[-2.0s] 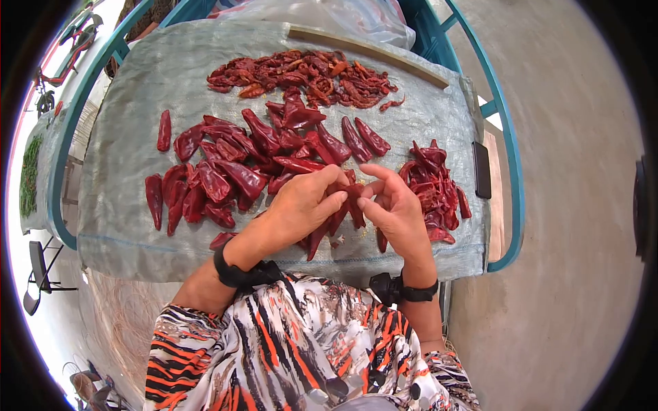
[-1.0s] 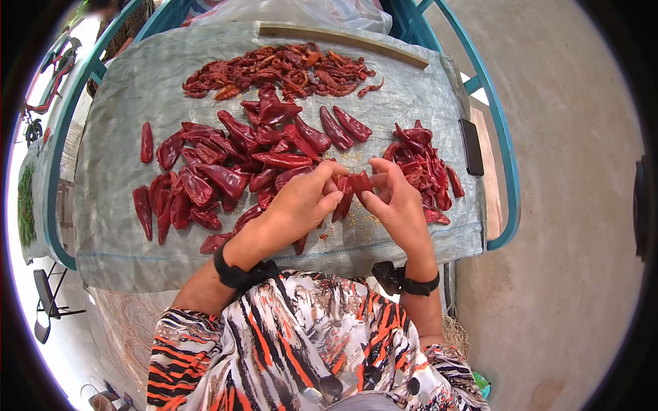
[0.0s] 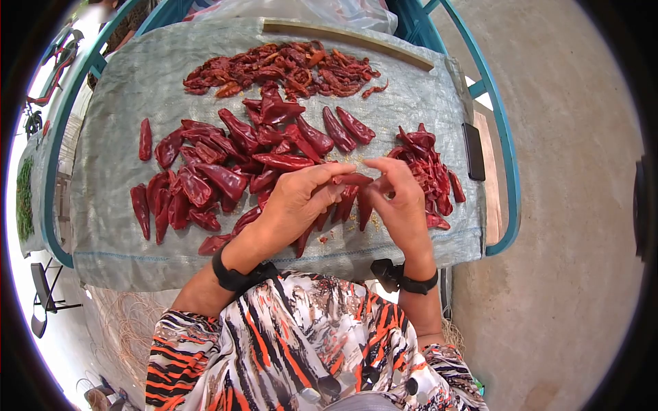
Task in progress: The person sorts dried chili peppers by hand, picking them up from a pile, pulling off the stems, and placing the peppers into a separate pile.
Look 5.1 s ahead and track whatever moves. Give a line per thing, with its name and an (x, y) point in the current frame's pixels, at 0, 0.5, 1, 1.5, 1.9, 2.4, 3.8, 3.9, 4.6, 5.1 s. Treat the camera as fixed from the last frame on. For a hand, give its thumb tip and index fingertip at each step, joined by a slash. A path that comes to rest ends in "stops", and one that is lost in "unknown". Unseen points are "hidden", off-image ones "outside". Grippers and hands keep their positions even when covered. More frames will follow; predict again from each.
glossy maroon chili: (353, 180) (295, 180) (295, 180) (295, 180) hidden hidden hidden hidden hidden hidden
wrinkled red chili: hidden (388, 166) (389, 160) (344, 155) (310, 132) (310, 132) (310, 132) (310, 132) hidden hidden
left hand: (342, 191)/(350, 166) (335, 203)/(352, 187) (335, 213)/(350, 196) (339, 202)/(353, 173) (329, 182)/(338, 147) (336, 187)/(346, 160) (346, 190)/(351, 173) (342, 186)/(348, 174) (377, 198)/(385, 177) (358, 207)/(359, 177)
right hand: (371, 188)/(369, 164) (387, 176)/(391, 154) (387, 167)/(393, 147) (358, 172)/(356, 160) (418, 152)/(420, 143) (352, 169)/(352, 156) (364, 185)/(362, 158) (386, 180)/(393, 151) (418, 188)/(419, 181) (383, 177)/(386, 164)

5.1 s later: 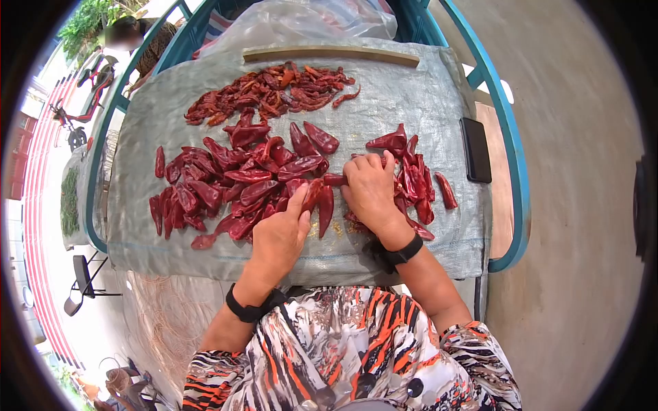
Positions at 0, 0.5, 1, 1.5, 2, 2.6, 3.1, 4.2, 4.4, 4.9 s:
broad dark red chili: (389, 140) (389, 140) (389, 140) (389, 140) (389, 140) (389, 140) (389, 140) (384, 140) (388, 139) (342, 139)
left hand: (305, 214)/(304, 186) (314, 230)/(308, 211) (314, 224)/(317, 205) (304, 182)/(304, 169) (308, 175)/(304, 167) (314, 188)/(308, 184) (313, 181)/(313, 177) (305, 171)/(306, 158) (314, 182)/(319, 168) (335, 203)/(343, 185)
right hand: (348, 184)/(349, 171) (358, 208)/(367, 193) (361, 213)/(361, 201) (375, 190)/(370, 176) (381, 185)/(381, 184) (350, 173)/(357, 157) (375, 162)/(375, 155) (401, 147)/(397, 129) (399, 148)/(401, 134) (379, 188)/(384, 171)

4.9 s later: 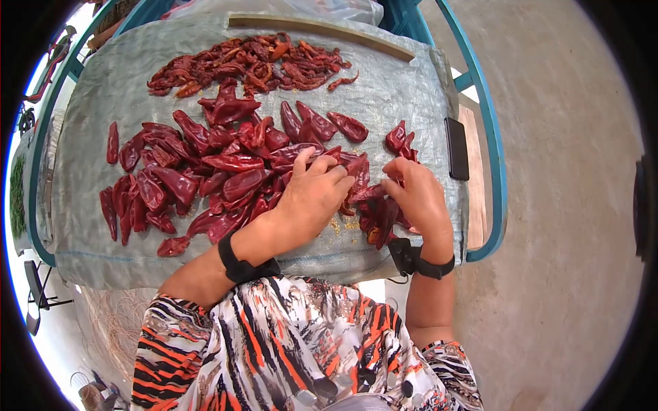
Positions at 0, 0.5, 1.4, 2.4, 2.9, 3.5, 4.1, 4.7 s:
red chili with yellow end: (379, 235) (379, 235) (379, 235) (379, 235) (379, 235) (379, 235) (376, 234) (357, 205)
left hand: (337, 198)/(348, 178) (315, 175)/(329, 154) (332, 196)/(345, 188) (336, 183)/(340, 154) (356, 197)/(365, 162) (344, 193)/(345, 158) (339, 195)/(354, 169) (326, 192)/(334, 149)
right hand: (384, 184)/(388, 166) (377, 178)/(382, 161) (386, 207)/(397, 196) (375, 218)/(378, 200) (381, 194)/(383, 183) (381, 190)/(384, 172) (384, 238)/(387, 214) (402, 202)/(413, 187)

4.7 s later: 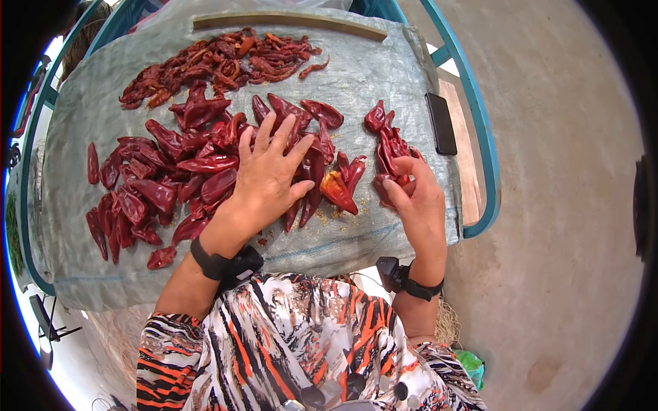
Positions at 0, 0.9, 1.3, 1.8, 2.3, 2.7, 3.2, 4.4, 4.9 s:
short pointed maroon chili: (375, 117) (375, 117) (371, 120) (345, 116) (343, 141) (343, 141) hidden hidden hidden
stubby dark red chili: hidden hidden hidden hidden (367, 121) (371, 114) (312, 102) hidden hidden
long bright red chili: hidden hidden hidden hidden hidden hidden (386, 159) (365, 115) (343, 124)
right hand: (386, 183)/(396, 167) (383, 144)/(393, 119) (375, 131)/(371, 107) (362, 133)/(360, 112) (376, 122)/(377, 102) (379, 113)/(382, 95) (387, 177)/(392, 153) (378, 111)/(376, 113) (400, 173)/(411, 160)

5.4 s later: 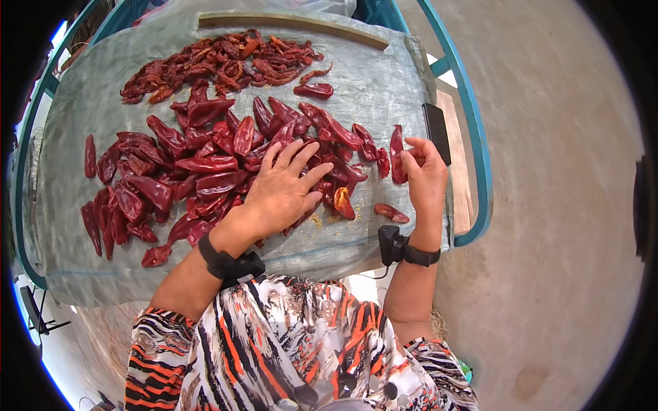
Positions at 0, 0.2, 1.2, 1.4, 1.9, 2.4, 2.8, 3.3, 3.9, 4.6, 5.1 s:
narrow crinkled red chili: (397, 153) (364, 146) hidden hidden hidden hidden hidden hidden hidden hidden hidden
brownish red chili: (391, 213) (391, 213) (391, 213) (391, 213) (389, 211) (371, 212) (412, 186) (412, 168) (412, 151) (408, 145) (406, 141)
left hand: (316, 195)/(329, 166) (315, 196)/(328, 166) (314, 196)/(329, 165) (314, 196)/(328, 165) (313, 192)/(327, 166) (340, 210)/(346, 192) (328, 181)/(329, 172) (334, 190)/(337, 181) (337, 223)/(365, 199) (343, 197)/(350, 181) (337, 211)/(352, 191)
right hand: (404, 154)/(405, 142) (391, 159)/(396, 148) (409, 155)/(417, 143) (412, 172)/(419, 160) (397, 219)/(397, 205) (358, 209)/(360, 196) (389, 184)/(398, 169) (393, 163)/(398, 140) (409, 167)/(414, 149) (398, 146)/(398, 139) (408, 178)/(411, 169)

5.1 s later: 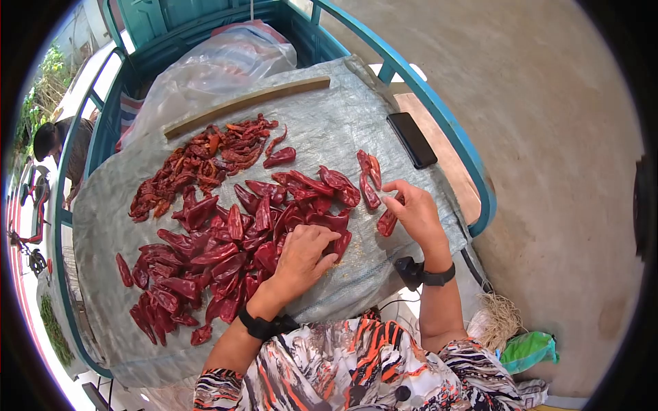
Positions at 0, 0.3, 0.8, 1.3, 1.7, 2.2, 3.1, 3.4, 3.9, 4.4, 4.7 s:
wide maroon chili: (341, 186) (340, 184) (354, 199) (351, 201) (362, 197) (380, 189) (380, 189) (380, 189) hidden hidden hidden
crumpled red chili: hidden hidden hidden hidden hidden (339, 242) (339, 242) (336, 236) (357, 212) (337, 192) (337, 192)
left hand: (333, 256)/(338, 234) (333, 258)/(341, 238) (333, 259)/(340, 239) (333, 259)/(340, 239) (331, 259)/(337, 239) (324, 246)/(331, 225) (323, 258)/(331, 235) (324, 259)/(330, 247) (324, 245)/(322, 230) (311, 236)/(315, 217) (302, 230)/(306, 210)
right hand: (387, 200)/(388, 190) (357, 198)/(358, 182) (376, 195)/(374, 186) (367, 182)/(373, 164) (375, 206)/(369, 185) (331, 198)/(329, 183) (383, 220)/(379, 200) (353, 244)/(335, 237) (359, 218)/(367, 195) (361, 223)/(361, 202) (334, 230)/(330, 207)

